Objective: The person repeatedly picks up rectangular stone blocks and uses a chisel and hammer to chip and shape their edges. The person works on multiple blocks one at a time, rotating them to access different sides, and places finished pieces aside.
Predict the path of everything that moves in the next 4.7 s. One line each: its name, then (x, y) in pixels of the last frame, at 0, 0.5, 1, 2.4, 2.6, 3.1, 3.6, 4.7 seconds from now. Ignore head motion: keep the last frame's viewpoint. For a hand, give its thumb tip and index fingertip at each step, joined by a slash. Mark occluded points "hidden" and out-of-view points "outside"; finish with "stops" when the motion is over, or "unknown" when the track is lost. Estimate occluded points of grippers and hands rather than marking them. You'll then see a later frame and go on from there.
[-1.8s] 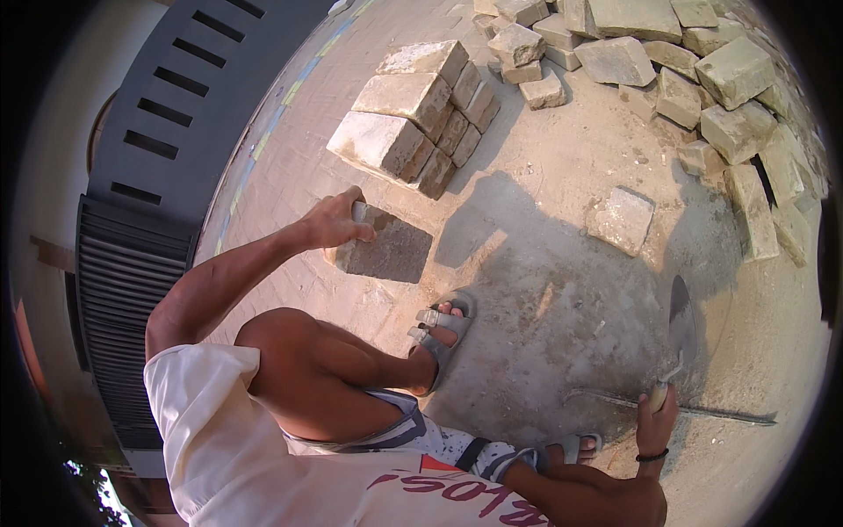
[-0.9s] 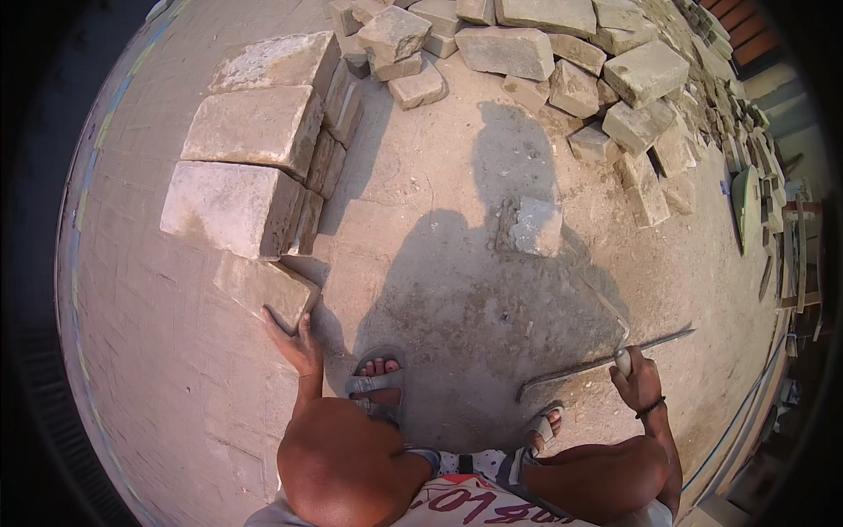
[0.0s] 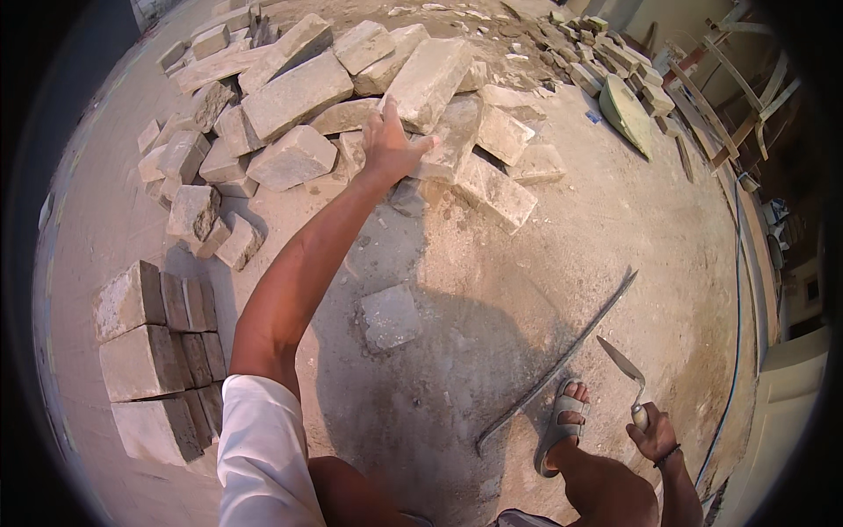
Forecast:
steel trowel with wooden handle: (630, 372) (608, 332) (588, 306) (504, 329) (546, 264) (557, 281) (542, 280) (586, 293)
rectangular stone block: (428, 82) (406, 79) (406, 89) (480, 325) (492, 324) (529, 293) (509, 306) (557, 323)
left hand: (434, 142)/(384, 99) (411, 96)/(371, 66) (410, 107)/(370, 70) (474, 380)/(418, 349) (486, 374)/(432, 337) (539, 327)/(501, 277) (508, 317)/(449, 309) (561, 362)/(534, 332)
right hand: (627, 429)/(638, 415) (615, 383)/(619, 371) (593, 346)/(595, 334) (547, 363)/(546, 344) (570, 318)/(574, 300) (574, 327)/(578, 313) (565, 329)/(569, 314) (610, 341)/(614, 329)

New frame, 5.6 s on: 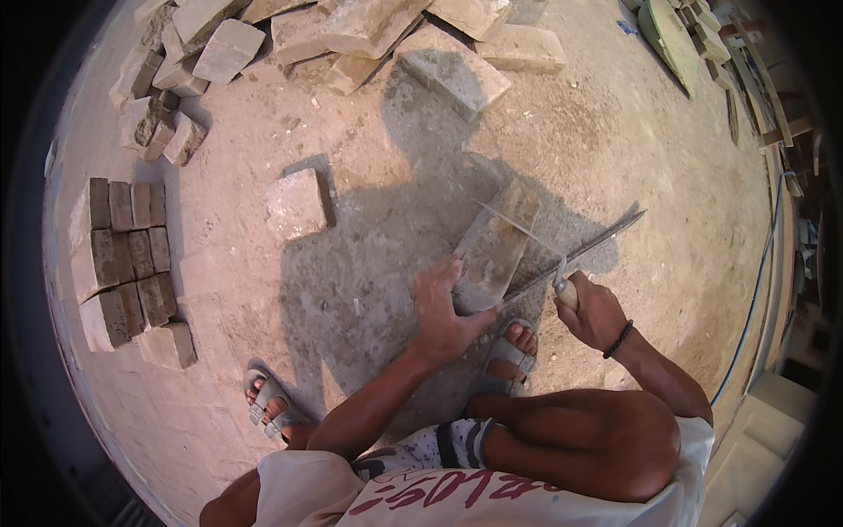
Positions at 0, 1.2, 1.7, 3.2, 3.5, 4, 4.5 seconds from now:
steel trowel with wooden handle: (540, 241) (576, 215) (515, 285) (520, 228) (514, 229) (544, 208) (407, 277)
rectangular stone block: (495, 246) (498, 242) (493, 237) (473, 237) (475, 238) (462, 230) (357, 301)
left hand: (491, 305)/(459, 263) (496, 289)/(453, 247) (482, 288)/(443, 250) (470, 272)/(452, 207) (470, 272)/(451, 205) (452, 264)/(446, 191) (360, 341)/(298, 304)
right hand: (567, 303)/(578, 288) (577, 295)/(592, 282) (553, 331)/(566, 314) (543, 290)/(546, 281) (542, 289)/(542, 282) (552, 278)/(554, 271) (465, 337)/(463, 310)

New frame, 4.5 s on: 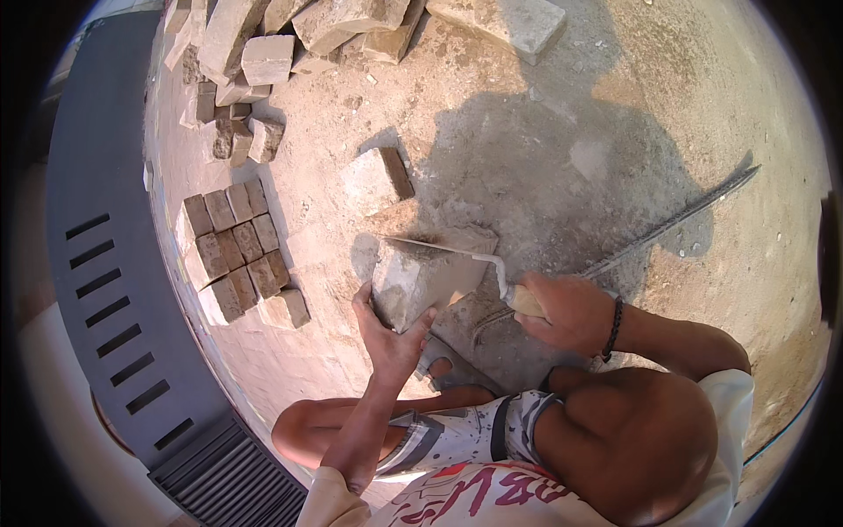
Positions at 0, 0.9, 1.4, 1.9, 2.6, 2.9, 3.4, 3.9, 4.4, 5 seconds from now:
steel trowel with wooden handle: (468, 253) (301, 145) (274, 188) (368, 148) (386, 156) (358, 221) (305, 165) (299, 250) (359, 158) (355, 157)
rectangular stone block: (424, 277) (309, 213) (304, 232) (315, 223) (315, 240) (310, 250) (317, 256) (298, 254) (307, 250) (359, 249)
left hand: (427, 315)/(369, 284) (316, 260)/(265, 230) (318, 272)/(274, 245) (321, 272)/(274, 244) (336, 281)/(290, 256) (336, 279)/(279, 258) (338, 282)/(293, 267) (328, 260)/(270, 248) (333, 272)/(278, 258) (367, 291)/(332, 276)
right hand: (525, 316)/(530, 285) (406, 255)/(418, 216) (371, 242)/(377, 211) (421, 221)/(436, 194) (429, 222)/(446, 197) (383, 278)/(386, 248) (376, 264)/(374, 225) (351, 341)/(346, 301) (417, 250)/(432, 221) (396, 261)/(419, 236)

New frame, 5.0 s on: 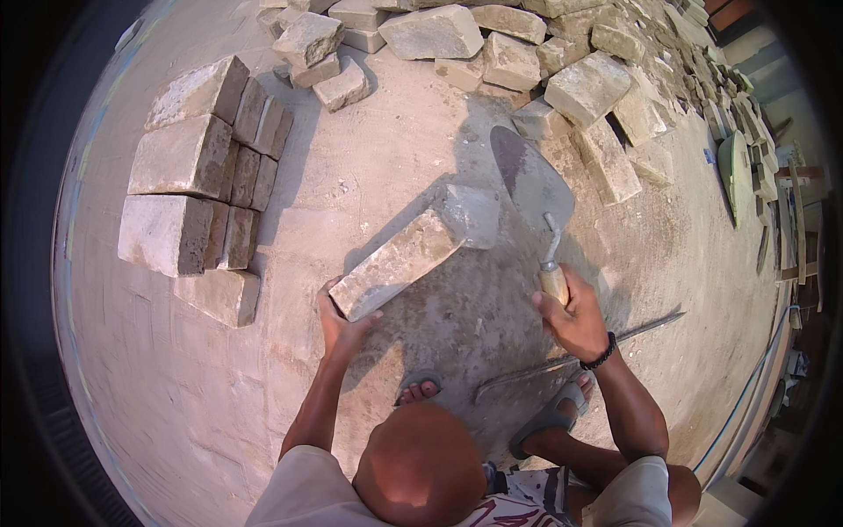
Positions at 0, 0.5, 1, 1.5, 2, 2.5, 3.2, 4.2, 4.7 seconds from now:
steel trowel with wooden handle: (540, 195) (517, 201) (484, 241) (473, 251) (517, 217) (476, 254) (508, 230) (597, 292) (623, 365)
rectangular stone block: (396, 265) (408, 267) (421, 258) (419, 257) (411, 259) (416, 265) (370, 333) (204, 292) (204, 292)
left hand: (382, 314)/(339, 277) (388, 310)/(356, 264) (412, 295)/(379, 250) (414, 292)/(380, 245) (413, 279)/(382, 239) (374, 243)/(402, 230) (329, 336)/(350, 309) (389, 264)/(336, 208) (582, 128)/(546, 61)
right hand: (535, 299)/(542, 286) (504, 321)/(517, 295) (499, 323)/(512, 304) (495, 330)/(506, 315) (529, 296)/(538, 284) (519, 303)/(526, 283) (541, 295)/(544, 278) (620, 334)/(626, 317) (624, 411)/(634, 401)

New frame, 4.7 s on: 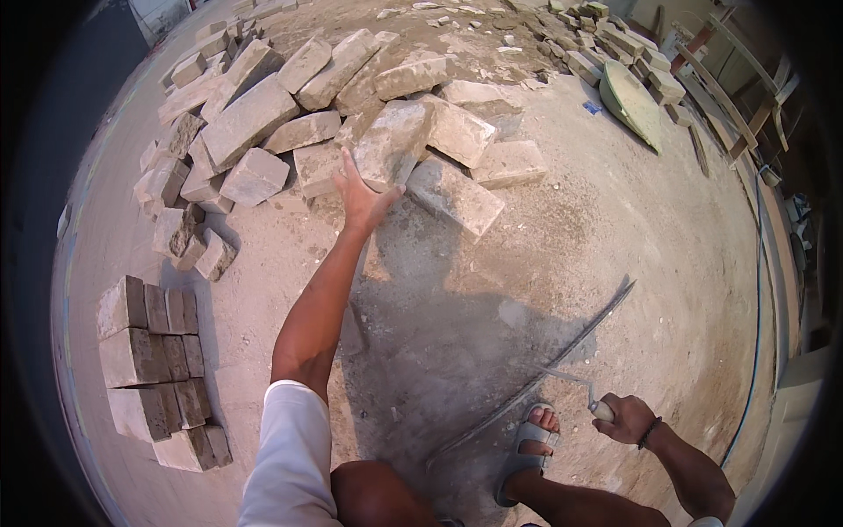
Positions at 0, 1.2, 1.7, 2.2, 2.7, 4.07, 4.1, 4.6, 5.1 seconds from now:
steel trowel with wooden handle: (574, 379) (309, 328) (365, 312) (323, 350) (395, 305) (335, 339) (328, 359) (372, 301) (315, 313)
rectangular stone block: (391, 145) (267, 349) (289, 346) (300, 349) (302, 349) (300, 375) (300, 373) (300, 372) (295, 380)
left hand: (405, 188)/(343, 148) (299, 372)/(235, 338) (302, 381)/(273, 335) (321, 368)/(264, 346) (319, 372)/(264, 354) (274, 390)/(271, 391) (276, 390)/(275, 390) (282, 389)/(284, 395) (284, 390)/(274, 385)
right hand: (596, 422)/(606, 405) (379, 400)/(384, 364) (403, 359)/(409, 338) (395, 404)/(399, 367) (413, 364)/(422, 340) (396, 408)/(402, 378) (399, 402)/(404, 374) (394, 348)/(402, 324) (363, 357)/(371, 331)

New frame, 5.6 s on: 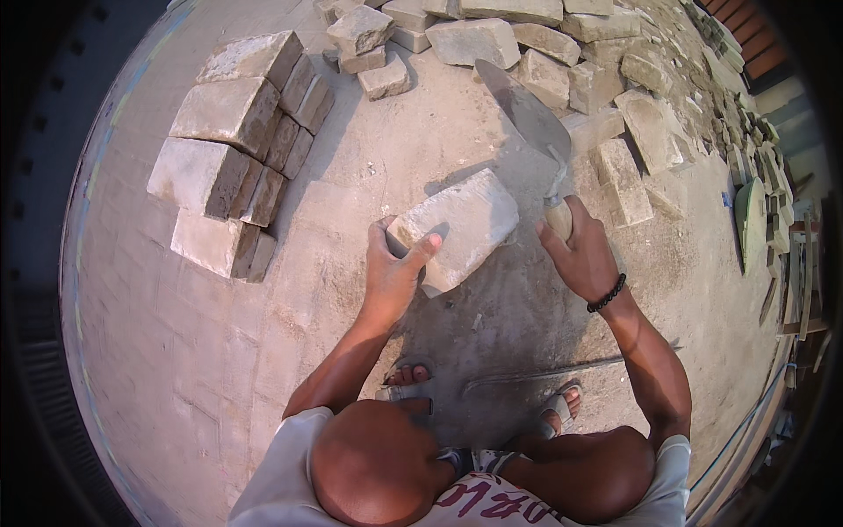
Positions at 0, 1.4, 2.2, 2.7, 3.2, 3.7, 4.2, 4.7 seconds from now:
steel trowel with wooden handle: (537, 129) (520, 184) (538, 202) (544, 186) (553, 166) (495, 242) (549, 162) (495, 243)
left hand: (441, 233)/(407, 222) (418, 226)/(404, 219) (424, 228)/(408, 221) (413, 231)/(403, 222) (422, 229)/(409, 222) (417, 237)/(404, 226) stops
right hand: (540, 241)/(553, 225) (532, 249)/(547, 235) (540, 270)/(552, 257) (540, 282)/(551, 263) (552, 260)/(567, 246) (520, 276)/(537, 255) (556, 239)/(571, 223) (518, 285)/(534, 262)

